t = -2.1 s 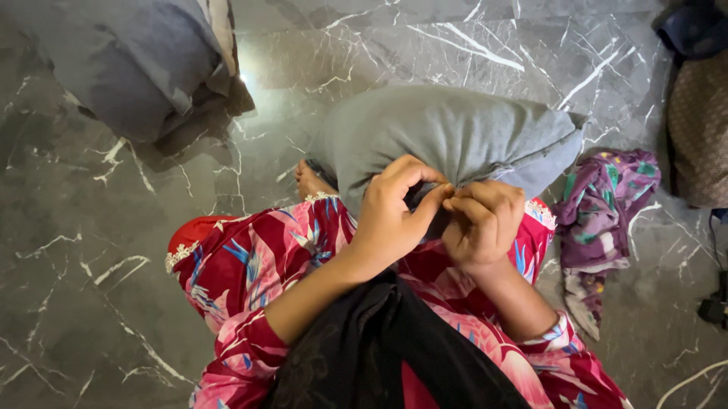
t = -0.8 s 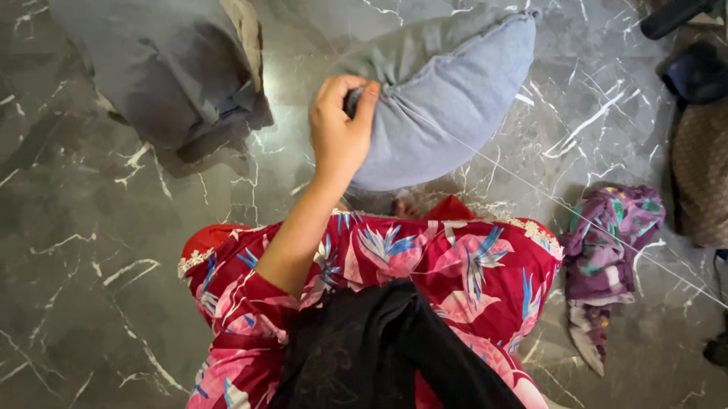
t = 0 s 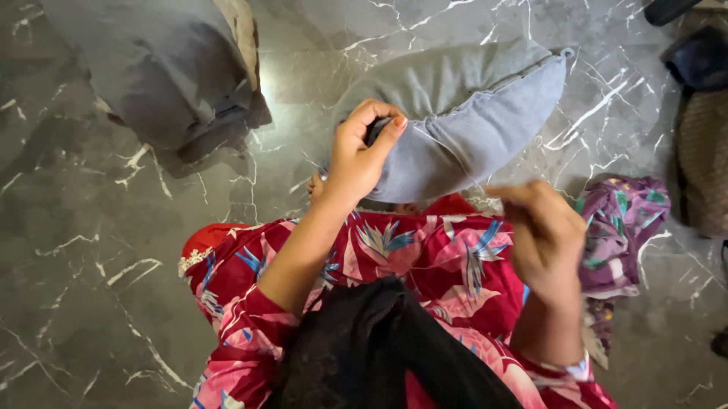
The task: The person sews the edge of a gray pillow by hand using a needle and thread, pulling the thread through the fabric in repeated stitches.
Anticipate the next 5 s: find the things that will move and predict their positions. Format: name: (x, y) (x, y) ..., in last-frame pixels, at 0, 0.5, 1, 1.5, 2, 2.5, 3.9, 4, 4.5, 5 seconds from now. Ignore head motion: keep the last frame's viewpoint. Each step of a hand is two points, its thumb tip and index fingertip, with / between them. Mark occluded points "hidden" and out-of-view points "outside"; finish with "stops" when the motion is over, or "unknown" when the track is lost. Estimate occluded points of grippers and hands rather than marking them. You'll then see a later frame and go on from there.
gray pillow: (449, 117) (446, 126) (442, 128) (440, 132) (446, 131) (444, 136) (449, 142) stops
sewing needle with white thread: (489, 193) (485, 105) (488, 106) (492, 104) (499, 98) (501, 103) (506, 112) stops
left hand: (402, 122)/(399, 123) (399, 142)/(394, 142) (393, 141)/(389, 143) (396, 150)/(391, 148) (401, 184)/(389, 176) (394, 198)/(365, 196) (389, 187)/(383, 174) (387, 187)/(381, 179) (397, 180)/(378, 174) (394, 178)/(392, 170)
right hand: (518, 215)/(501, 197) (461, 123)/(463, 117) (457, 133)/(462, 124) (466, 130)/(467, 121) (466, 128)/(470, 110) (470, 132)/(472, 115) (481, 130)/(476, 120) (482, 131)/(476, 121) stops

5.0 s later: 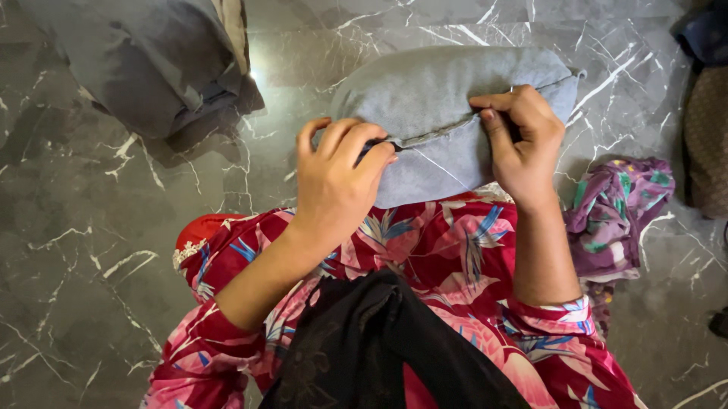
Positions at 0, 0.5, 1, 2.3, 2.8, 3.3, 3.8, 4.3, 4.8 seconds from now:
gray pillow: (446, 119) (451, 120) (453, 123) (459, 124) (453, 123) (441, 134) (449, 134) (456, 135) (462, 136)
sewing needle with white thread: (512, 90) (521, 90) (523, 95) (428, 179) (429, 173) stops
left hand: (391, 160)/(388, 151) (391, 171)/(394, 154) (387, 166)/(394, 146) (411, 176)/(409, 163) (408, 168)/(406, 157) (408, 170)/(409, 153) (421, 184)/(418, 161) (424, 184)/(423, 166) (413, 182)/(419, 164)
right hand: (486, 112)/(481, 102) (495, 110)/(491, 106) (511, 117)/(498, 94) (431, 189)/(440, 180) (433, 182)/(439, 175) (435, 174)/(444, 170) (437, 171)/(449, 170) (439, 174)/(449, 163) (458, 179)/(454, 168)

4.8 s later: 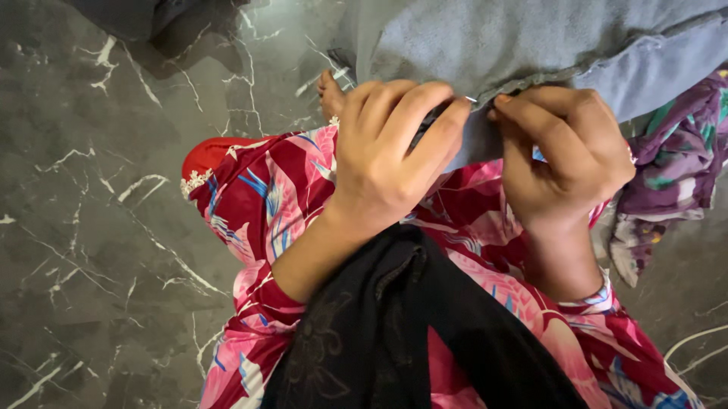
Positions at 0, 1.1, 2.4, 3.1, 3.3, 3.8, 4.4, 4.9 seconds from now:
gray pillow: (529, 51) (531, 60) (526, 69) (525, 57) (522, 54) (520, 54) (524, 52) (527, 56)
sewing needle with white thread: (473, 100) (484, 126) (481, 147) (486, 129) (482, 123) (462, 125) (462, 122) (468, 133)
left hand: (446, 122)/(458, 98) (454, 143)/(463, 135) (466, 155)/(468, 147) (457, 147)/(452, 135) (455, 140)/(453, 129) (450, 144)/(450, 126) (443, 128)/(439, 117) (445, 144)/(451, 134)
right hand: (510, 116)/(509, 103) (522, 128)/(502, 117) (522, 137)/(498, 135) (510, 116)/(508, 114) (505, 118)/(501, 110) (490, 140)/(487, 125) (495, 131)/(490, 115) (497, 117)/(491, 114)

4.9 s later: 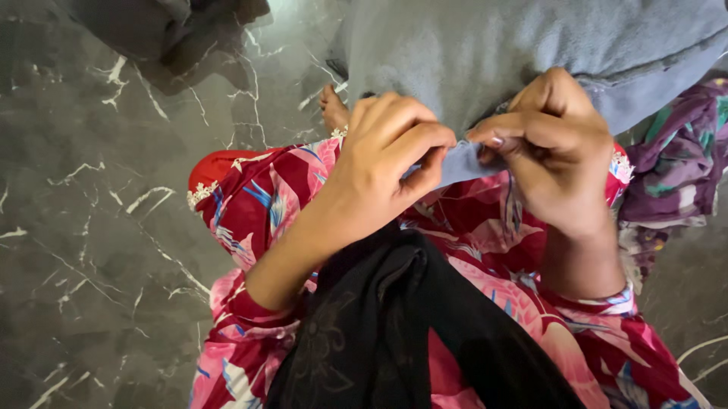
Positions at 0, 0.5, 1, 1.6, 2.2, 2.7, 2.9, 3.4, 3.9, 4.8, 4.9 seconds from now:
gray pillow: (518, 66) (525, 70) (522, 71) (534, 72) (534, 70) (530, 68) (531, 63) (531, 61) (529, 59) stops
sewing needle with white thread: (464, 141) (469, 155) (469, 165) (482, 158) (479, 160) (476, 152) (474, 144) (466, 140) (463, 137) (464, 129) (463, 130)
left hand: (441, 152)/(445, 142) (450, 167)/(453, 157) (452, 176)/(455, 165) (458, 166)/(466, 155) (458, 166)/(464, 152) (449, 163)/(451, 148) (450, 164)/(452, 149) (442, 155)/(445, 137) (436, 149)/(438, 134) (447, 140)/(449, 126) (446, 145)/(450, 132)
right hand: (492, 125)/(485, 122) (492, 141)/(481, 136) (482, 156)/(476, 153) (505, 150)/(503, 142) (519, 154)/(496, 151) (518, 147)/(500, 136) (505, 161)/(496, 143) (485, 172)/(481, 140) (486, 156)/(486, 139) (513, 143)/(489, 118) (509, 135)/(485, 119)

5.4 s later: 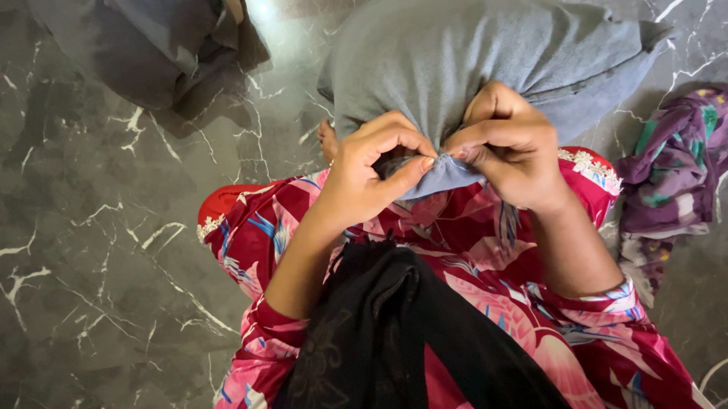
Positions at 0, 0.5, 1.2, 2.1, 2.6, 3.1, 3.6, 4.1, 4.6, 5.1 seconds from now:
sewing needle with white thread: (441, 156) (430, 157) (437, 140) (437, 140) (443, 137) (440, 139) (432, 134) (422, 142) (417, 146) (430, 153)
left hand: (429, 164)/(428, 155) (416, 167)/(406, 155) (424, 155)/(419, 142) (416, 151)/(410, 140) (426, 156)/(416, 143) (428, 166)/(429, 149) (425, 163)/(425, 149) (408, 153)/(408, 137) (419, 166)/(417, 151) (409, 160)/(406, 149)
right hand: (457, 150)/(452, 146) (472, 152)/(460, 146) (463, 156)/(455, 140) (457, 143)/(464, 136) (471, 147)/(464, 136) (462, 144)/(459, 135) (462, 145)/(455, 133) (449, 159)/(439, 143) (453, 151)/(478, 151) (452, 155)/(482, 159)

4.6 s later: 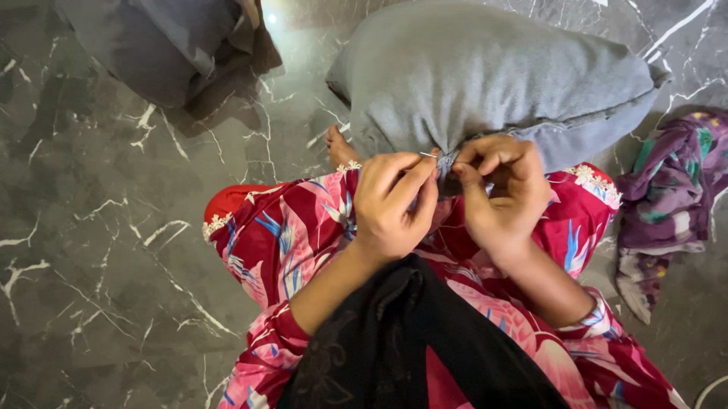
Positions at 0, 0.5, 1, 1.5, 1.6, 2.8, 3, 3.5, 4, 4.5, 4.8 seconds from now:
gray pillow: (489, 93) (489, 96) (487, 100) (475, 104) (477, 101) (477, 105) (477, 105) (480, 102) (473, 110) (465, 112) (468, 113)
sewing needle with white thread: (430, 156) (442, 163) (431, 162) (403, 165) (409, 164) (427, 169) (422, 168) (423, 172) (429, 191) stops
left hand: (432, 175)/(431, 160) (423, 169)/(421, 158) (403, 174)/(413, 162) (370, 174)/(384, 162) (378, 169)/(388, 161) (402, 187)/(408, 170) (391, 186)/(400, 160) (389, 185)/(400, 172) (407, 190)/(409, 187) (404, 183)/(409, 180) (404, 178)/(408, 176)
right hand: (464, 163)/(490, 163) (463, 166)/(493, 172) (458, 163)/(447, 145) (479, 148)/(483, 148) (462, 159)/(469, 145) (475, 169)/(479, 164) (475, 169)/(479, 164) (448, 184)/(446, 161) (456, 194)/(443, 183) (451, 199)/(444, 193) (441, 203)/(442, 190)

